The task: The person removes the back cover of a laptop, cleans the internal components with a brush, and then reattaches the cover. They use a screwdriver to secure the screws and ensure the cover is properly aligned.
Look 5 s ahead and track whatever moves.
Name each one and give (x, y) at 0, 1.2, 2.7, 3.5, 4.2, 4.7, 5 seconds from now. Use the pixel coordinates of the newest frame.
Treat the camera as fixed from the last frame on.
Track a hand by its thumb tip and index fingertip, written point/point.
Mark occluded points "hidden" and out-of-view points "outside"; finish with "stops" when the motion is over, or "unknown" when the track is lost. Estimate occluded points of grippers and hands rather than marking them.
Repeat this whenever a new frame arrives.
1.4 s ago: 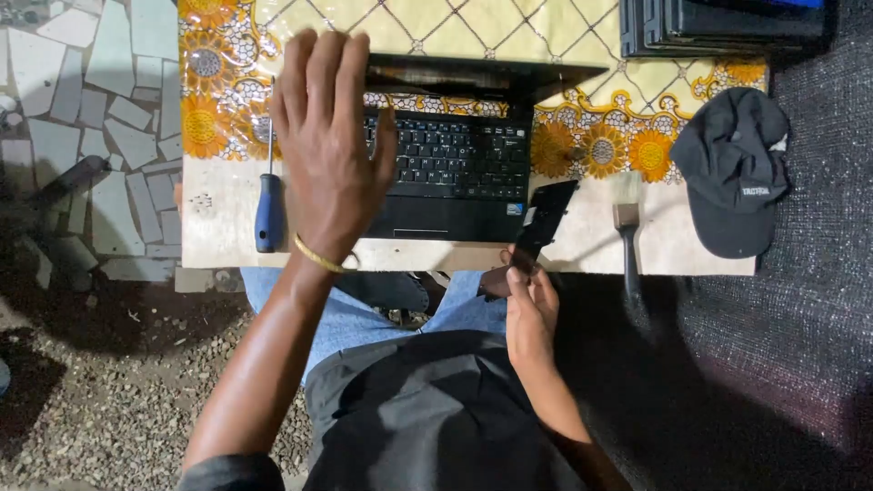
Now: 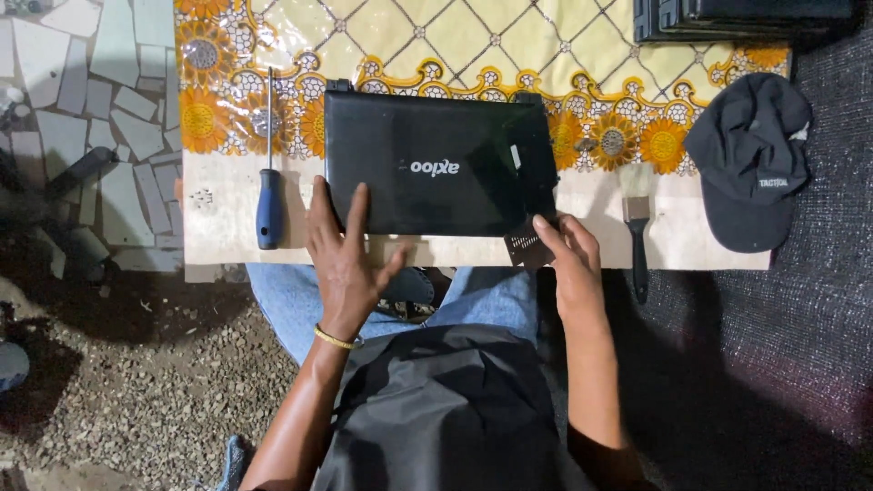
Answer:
black laptop: (439, 164) (438, 81) (419, 154) stops
black laptop cover panel: (532, 235) (632, 174) (606, 168) (476, 221) (505, 248) (490, 260) (488, 238)
left hand: (409, 244)/(363, 186) (385, 151)/(370, 110) (379, 256)/(385, 244) (427, 295)/(439, 297) (418, 280)/(412, 274) (393, 231)/(389, 235) (350, 219)/(345, 222)
right hand: (532, 218)/(538, 232) (618, 213)/(602, 216) (590, 214)/(586, 225) (468, 271)/(475, 230) (480, 280)/(467, 263) (467, 293)/(447, 276) (470, 277)/(468, 261)

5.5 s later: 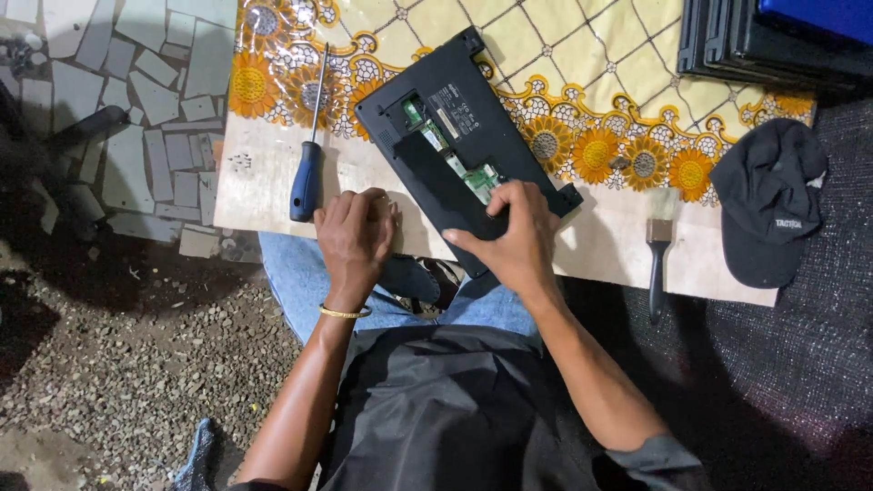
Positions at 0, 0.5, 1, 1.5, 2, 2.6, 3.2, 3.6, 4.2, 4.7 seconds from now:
black laptop cover panel: (447, 191) (598, 159) (596, 170) (580, 174) (631, 184) (451, 155) (441, 157) (440, 158) (434, 166) (436, 158)
left hand: (392, 210)/(383, 197) (385, 205)/(383, 203) (386, 201)/(384, 202) (384, 201)/(383, 204) (385, 203)/(382, 204) (385, 204)/(383, 204) (384, 203)/(382, 204) (385, 202)/(383, 204) (384, 204)/(382, 205) (460, 199)/(458, 159)
right hand: (454, 240)/(497, 218) (557, 192)/(589, 204) (565, 198)/(598, 212) (553, 198)/(591, 215) (576, 197)/(623, 189) (463, 168)/(482, 158) (472, 164)/(471, 163) (469, 170)/(470, 169) (463, 171)/(467, 175) (473, 186)/(491, 158)

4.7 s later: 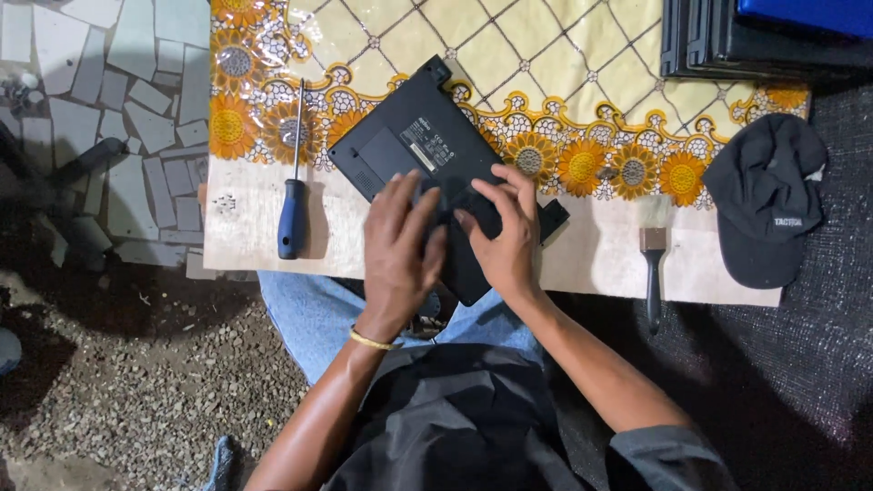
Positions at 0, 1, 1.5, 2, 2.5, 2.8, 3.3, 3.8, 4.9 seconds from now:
black laptop: (443, 177) (448, 170) (449, 169) (447, 166) (449, 171) (446, 169) (448, 172) (449, 173) (456, 153)
black laptop cover panel: (416, 188) (432, 198) (431, 193) (431, 189) (434, 193) (432, 188) (434, 190) (434, 192) (469, 168)
left hand: (443, 228)/(438, 190) (443, 203)/(396, 144) (443, 205)/(426, 156) (451, 276)/(461, 230) (490, 243)/(495, 201) (497, 233)/(496, 197) (485, 292)/(496, 264) (427, 202)/(412, 157) (484, 245)/(484, 186)
right hand: (457, 211)/(472, 183) (467, 281)/(471, 198) (466, 280)/(468, 203) (458, 275)/(454, 225) (525, 246)/(557, 233) (506, 226)/(557, 219) (506, 219)/(554, 223) (506, 219)/(553, 221) (593, 166)/(606, 156)

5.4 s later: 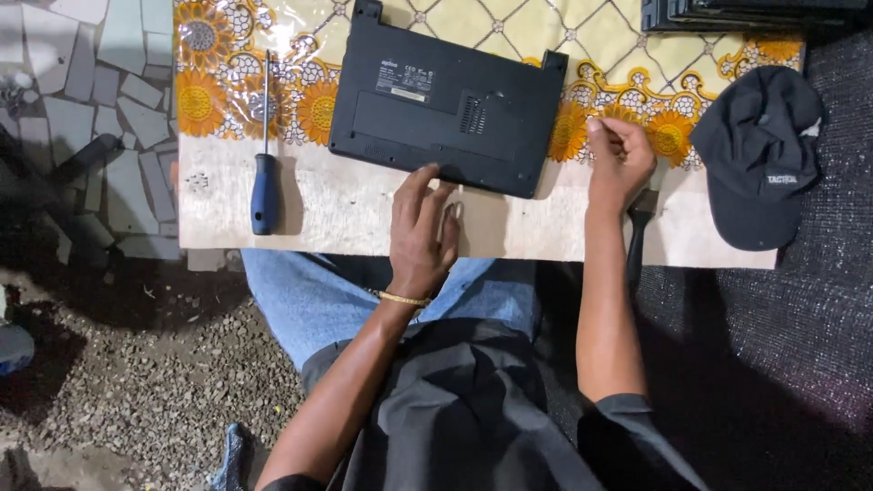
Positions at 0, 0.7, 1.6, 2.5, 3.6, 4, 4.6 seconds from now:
small magnet with screws: (600, 127) (600, 126) (493, 195) (456, 223) (453, 210) stops
left hand: (453, 209)/(454, 186) (450, 210)/(454, 203) (447, 206)/(455, 198) (453, 235)/(452, 222) (442, 214)/(445, 211) (438, 216)/(439, 218) (455, 225)/(454, 223)
right hand: (591, 119)/(601, 117) (598, 120)/(602, 117) (506, 190)/(501, 181) (466, 218)/(463, 207) (461, 207)/(460, 202) (460, 209)/(458, 204) (465, 209)/(465, 202)

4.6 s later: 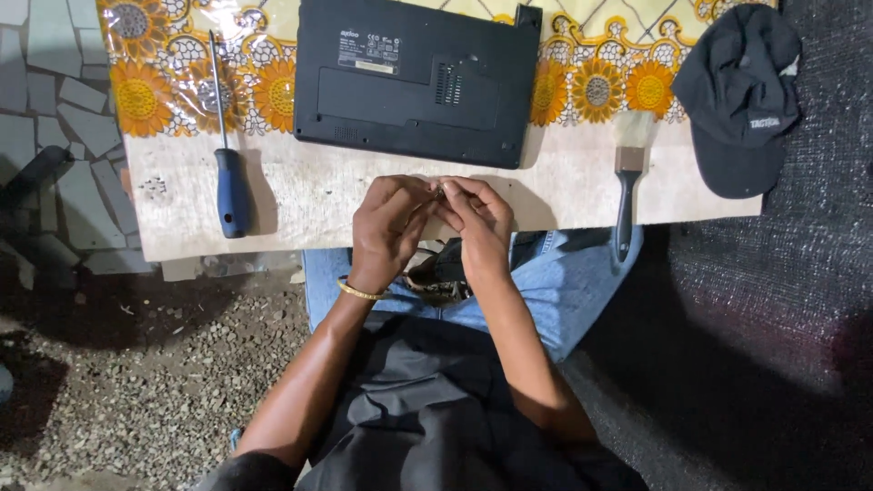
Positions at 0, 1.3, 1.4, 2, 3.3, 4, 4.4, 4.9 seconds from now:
small magnet with screws: (436, 192) (438, 209) (437, 215) (429, 221) (416, 225) (440, 201) (451, 203) (593, 99)
left hand: (439, 202)/(437, 200) (433, 202)/(436, 204) (430, 206)/(431, 213) (374, 194)/(376, 197) (410, 230)/(412, 231) (399, 224)/(403, 230) (388, 223)/(391, 226) (415, 229)/(417, 232)
right hand: (447, 184)/(446, 176) (450, 197)/(440, 187) (446, 202)/(436, 195) (430, 206)/(430, 208) (421, 218)/(421, 211) (426, 203)/(425, 192) (445, 208)/(447, 196) (580, 107)/(594, 90)

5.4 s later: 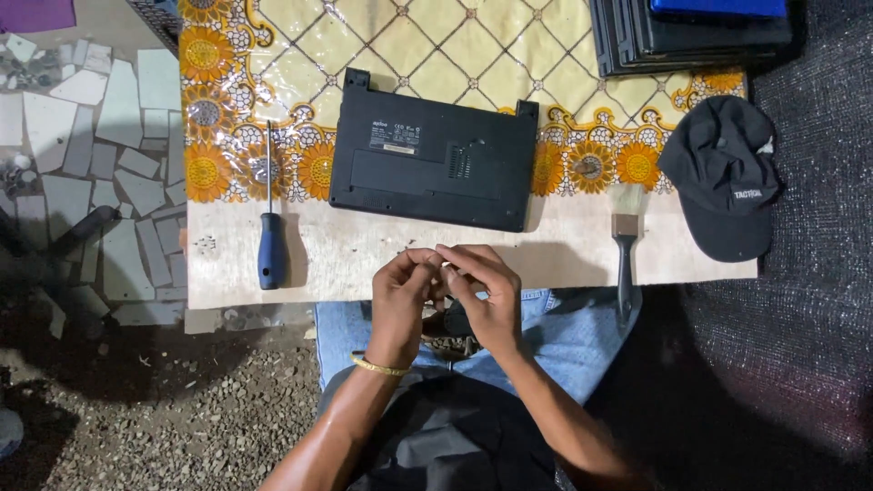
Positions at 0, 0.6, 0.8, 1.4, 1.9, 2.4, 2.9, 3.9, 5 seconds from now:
black laptop: (432, 160) (433, 155) (435, 158) (420, 164) (452, 151) (481, 142) (433, 138) (419, 156) (419, 156)
blue-handled screwdriver: (271, 225) (271, 225) (271, 225) (271, 225) (271, 225) (271, 225) (271, 225) (271, 225) (187, 247)
left hand: (438, 257)/(445, 264) (330, 149)/(317, 138) (351, 134)/(334, 132) (358, 137)/(347, 138) (482, 251)/(453, 231) (420, 186)/(397, 149) (420, 188)/(400, 177) (341, 249)/(337, 231) (139, 289)/(119, 282)
right hand: (448, 267)/(440, 246) (533, 193)/(527, 188) (522, 187)/(514, 186) (534, 192)/(526, 194) (501, 155)/(497, 157) (534, 134)/(531, 134) (442, 123)/(437, 127) (412, 104)/(413, 102) (532, 239)/(528, 230)

